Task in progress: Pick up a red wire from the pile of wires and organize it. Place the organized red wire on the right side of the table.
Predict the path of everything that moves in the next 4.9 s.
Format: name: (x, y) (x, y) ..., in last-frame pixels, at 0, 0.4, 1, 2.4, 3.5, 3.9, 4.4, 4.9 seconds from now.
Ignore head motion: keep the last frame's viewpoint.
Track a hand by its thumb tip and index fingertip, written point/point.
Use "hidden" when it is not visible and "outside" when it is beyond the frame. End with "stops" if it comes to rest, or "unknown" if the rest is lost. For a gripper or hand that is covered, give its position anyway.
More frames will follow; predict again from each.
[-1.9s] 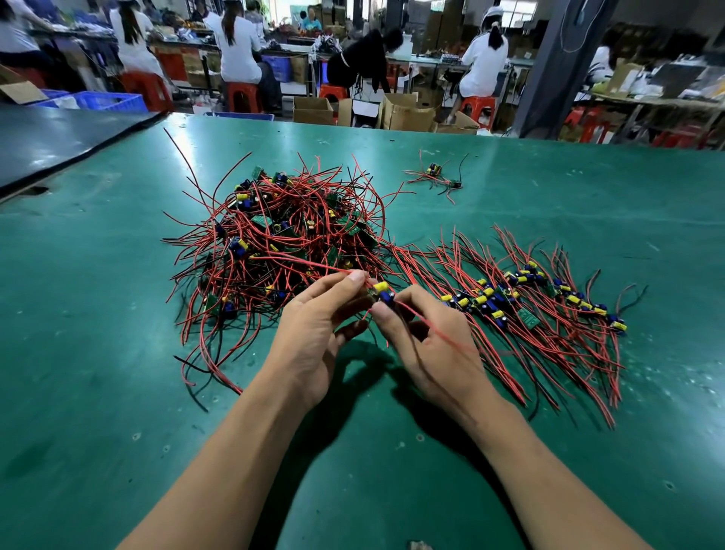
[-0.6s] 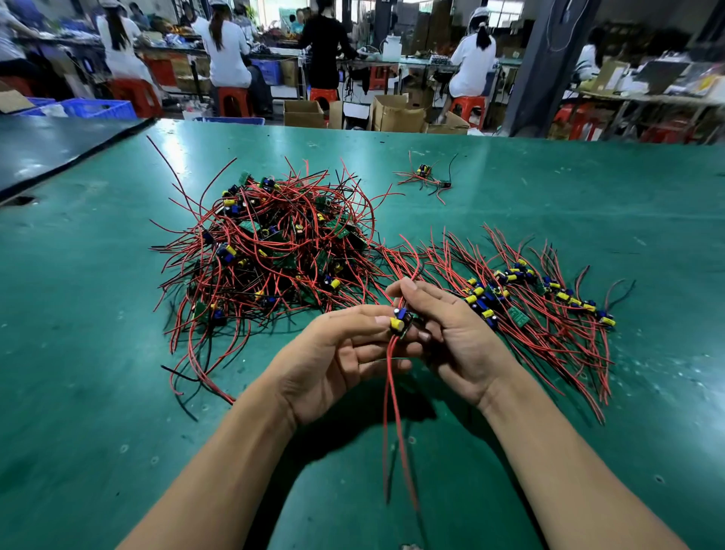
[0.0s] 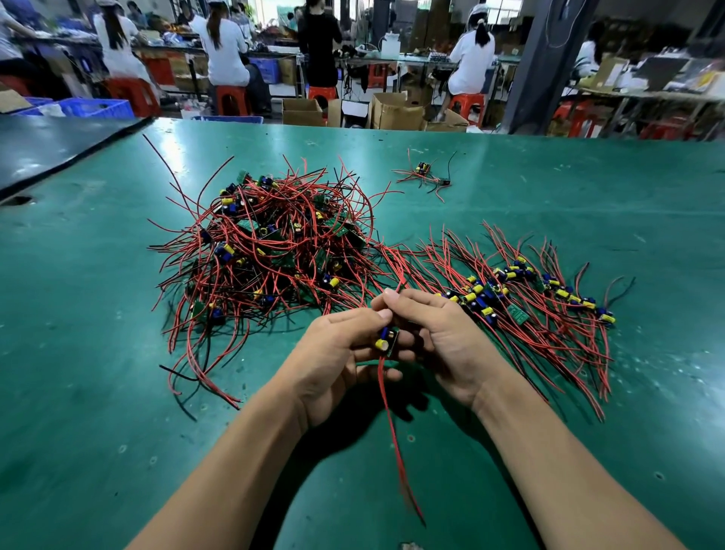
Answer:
small circuit module with red wires: (386, 340) (377, 359) (379, 358) (366, 350) (377, 365) (376, 358) (376, 319) (444, 294)
left hand: (393, 316)/(408, 320) (383, 338)/(381, 353) (392, 332)/(401, 345) (389, 325)/(399, 341) (401, 345)/(407, 355) (396, 330)/(406, 344) (349, 273)/(389, 292) (341, 305)/(335, 288)
right hand: (381, 296)/(369, 306) (377, 305)/(364, 322) (423, 270)/(392, 290) (427, 263)/(404, 277) (446, 269)/(434, 286) (451, 258)/(428, 274) (391, 274)/(405, 283) (428, 292)/(434, 271)

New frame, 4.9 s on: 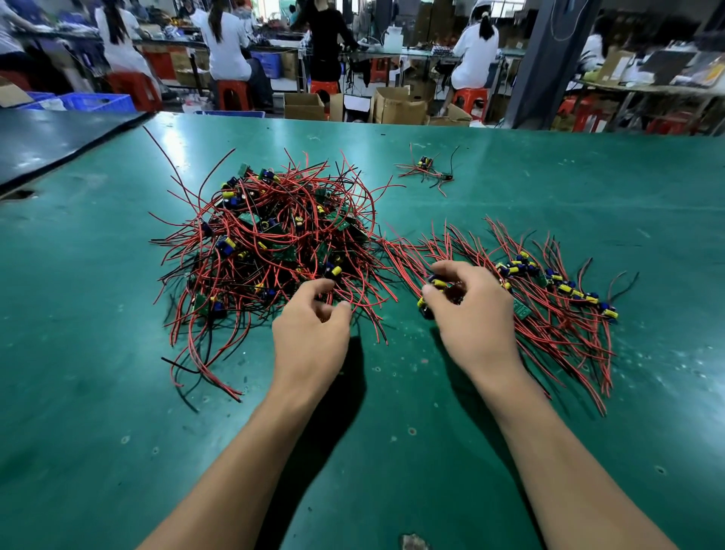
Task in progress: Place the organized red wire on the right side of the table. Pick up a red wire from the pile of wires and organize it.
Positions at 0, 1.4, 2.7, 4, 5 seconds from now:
small circuit module with red wires: (333, 271) (381, 323) (375, 308) (385, 338) (375, 358)
left hand: (343, 299)/(337, 282) (327, 256)/(320, 249) (397, 335)/(397, 304) (388, 322)/(402, 330) (393, 326)/(400, 341)
right hand: (430, 286)/(437, 265) (378, 308)/(373, 297) (382, 293)/(385, 298) (379, 302)/(377, 315) (412, 272)/(399, 294)

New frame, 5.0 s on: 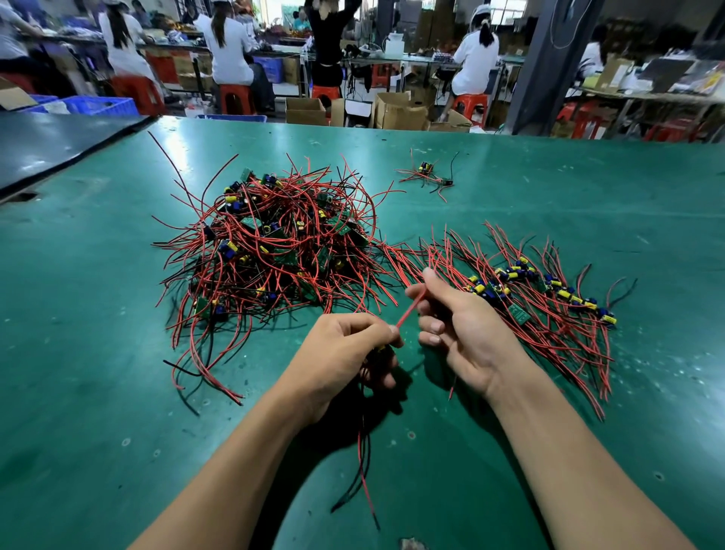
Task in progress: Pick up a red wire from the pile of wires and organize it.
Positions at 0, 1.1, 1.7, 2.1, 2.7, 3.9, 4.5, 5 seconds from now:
small circuit module with red wires: (375, 361) (376, 358) (366, 313) (361, 285) (389, 320) (368, 336) (378, 347) (368, 346)
left hand: (394, 329)/(400, 344) (397, 334)/(398, 350) (363, 290)/(370, 298) (351, 277)/(362, 280) (383, 302)/(398, 311) (385, 316)/(392, 323) (389, 321)/(393, 330) (378, 319)/(391, 325)
right hand: (412, 276)/(399, 298) (445, 267)/(436, 280) (374, 330)/(368, 329) (384, 284)/(382, 316) (383, 284)/(402, 310) (385, 291)/(375, 303) (436, 282)/(441, 291) (374, 302)/(364, 308)

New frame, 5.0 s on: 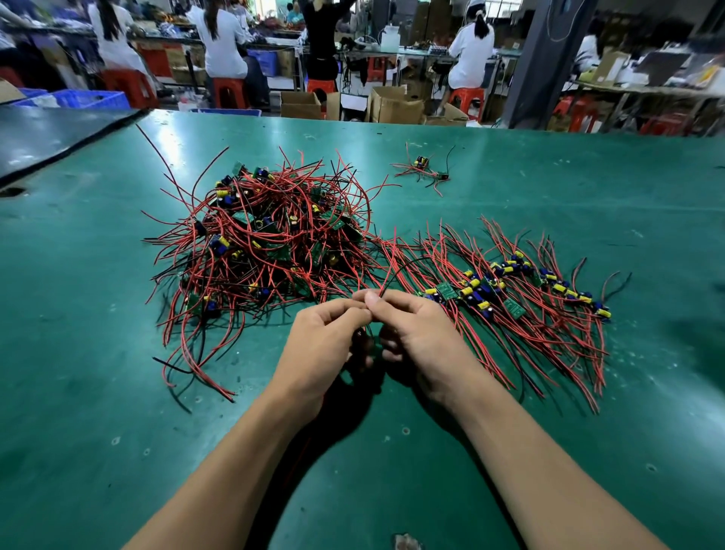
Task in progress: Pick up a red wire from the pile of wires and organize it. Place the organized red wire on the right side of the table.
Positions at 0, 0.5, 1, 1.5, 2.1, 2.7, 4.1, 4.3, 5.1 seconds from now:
small circuit module with red wires: (361, 341) (364, 346) (327, 328) (384, 313) (404, 316) (417, 313) (416, 306) stops
small circuit module with red wires: hidden hidden hidden hidden hidden hidden (339, 265) (328, 269) (374, 304)
left hand: (371, 314)/(384, 321) (378, 321)/(383, 331) (347, 302)/(355, 309) (357, 279)/(394, 297) (330, 294)/(316, 272) (310, 291)/(305, 274) (327, 254)/(369, 277) (317, 258)/(359, 274) (374, 284)/(398, 322)
right hand: (367, 297)/(357, 303) (421, 282)/(411, 280) (470, 265)/(454, 273) (366, 311)/(370, 291) (369, 305)/(367, 300) (395, 304)/(395, 304) (427, 253)/(429, 267) (404, 261)/(402, 289) (381, 283)/(377, 286)

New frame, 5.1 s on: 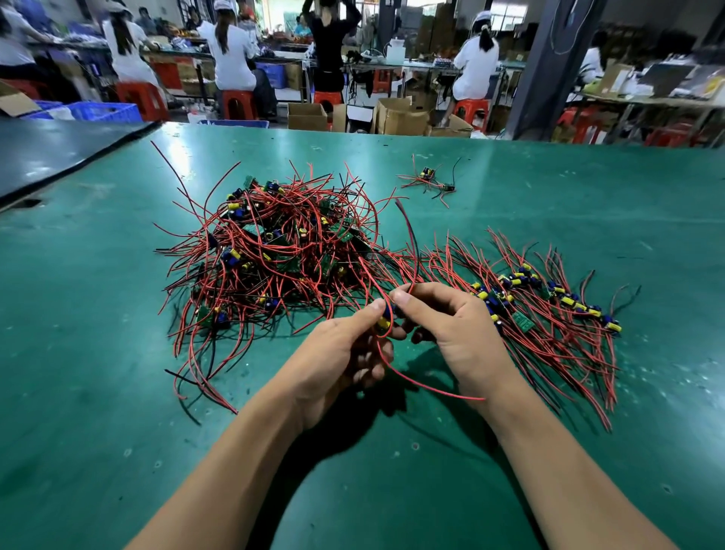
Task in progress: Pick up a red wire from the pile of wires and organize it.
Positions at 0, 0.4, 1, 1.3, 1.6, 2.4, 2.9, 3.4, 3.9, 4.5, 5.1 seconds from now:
small circuit module with red wires: (385, 319) (385, 349) (381, 357) (371, 354) (381, 356) (382, 368) (386, 373) (369, 366) (365, 387) (362, 328) (381, 308)
left hand: (385, 298)/(408, 337) (401, 324)/(402, 330) (394, 327)/(404, 341) (391, 322)/(400, 336) (399, 324)/(410, 339) (390, 332)/(397, 345) (401, 342)/(405, 359) (394, 334)/(404, 348) (413, 366)/(413, 379) (361, 297)/(359, 299) (373, 299)/(377, 300)
right hand: (391, 297)/(388, 300) (392, 302)/(390, 308) (386, 320)/(374, 320) (390, 304)/(385, 308) (420, 279)/(416, 294) (396, 306)/(388, 313) (444, 277)/(433, 286) (392, 311)/(382, 311) (469, 280)/(475, 281) (389, 318)/(386, 309) (392, 292)/(382, 307)

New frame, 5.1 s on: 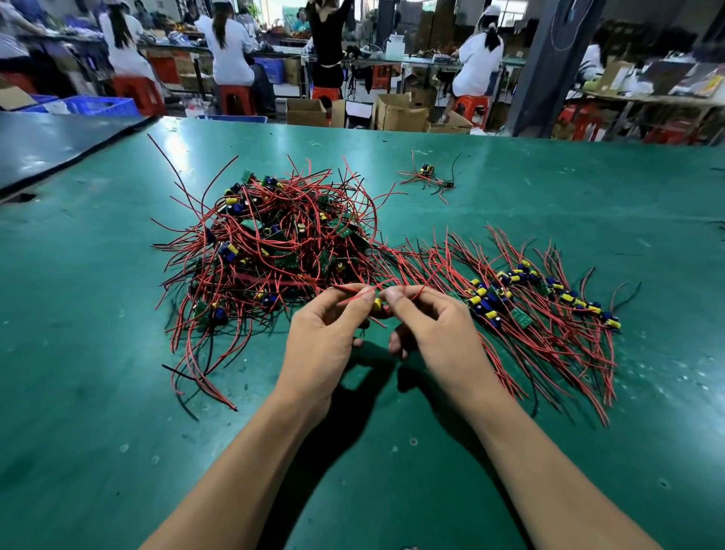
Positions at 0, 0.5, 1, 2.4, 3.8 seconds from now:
small circuit module with red wires: (379, 303) (408, 298) (393, 351) (386, 354) (383, 356)
left hand: (372, 293)/(375, 295) (398, 322)/(404, 289) (407, 328)/(411, 328) (397, 322)/(405, 331) (400, 330)/(403, 336)
right hand: (390, 287)/(380, 302) (421, 269)/(385, 282) (402, 278)/(374, 303) (413, 280)/(401, 298) (425, 271)/(434, 304)

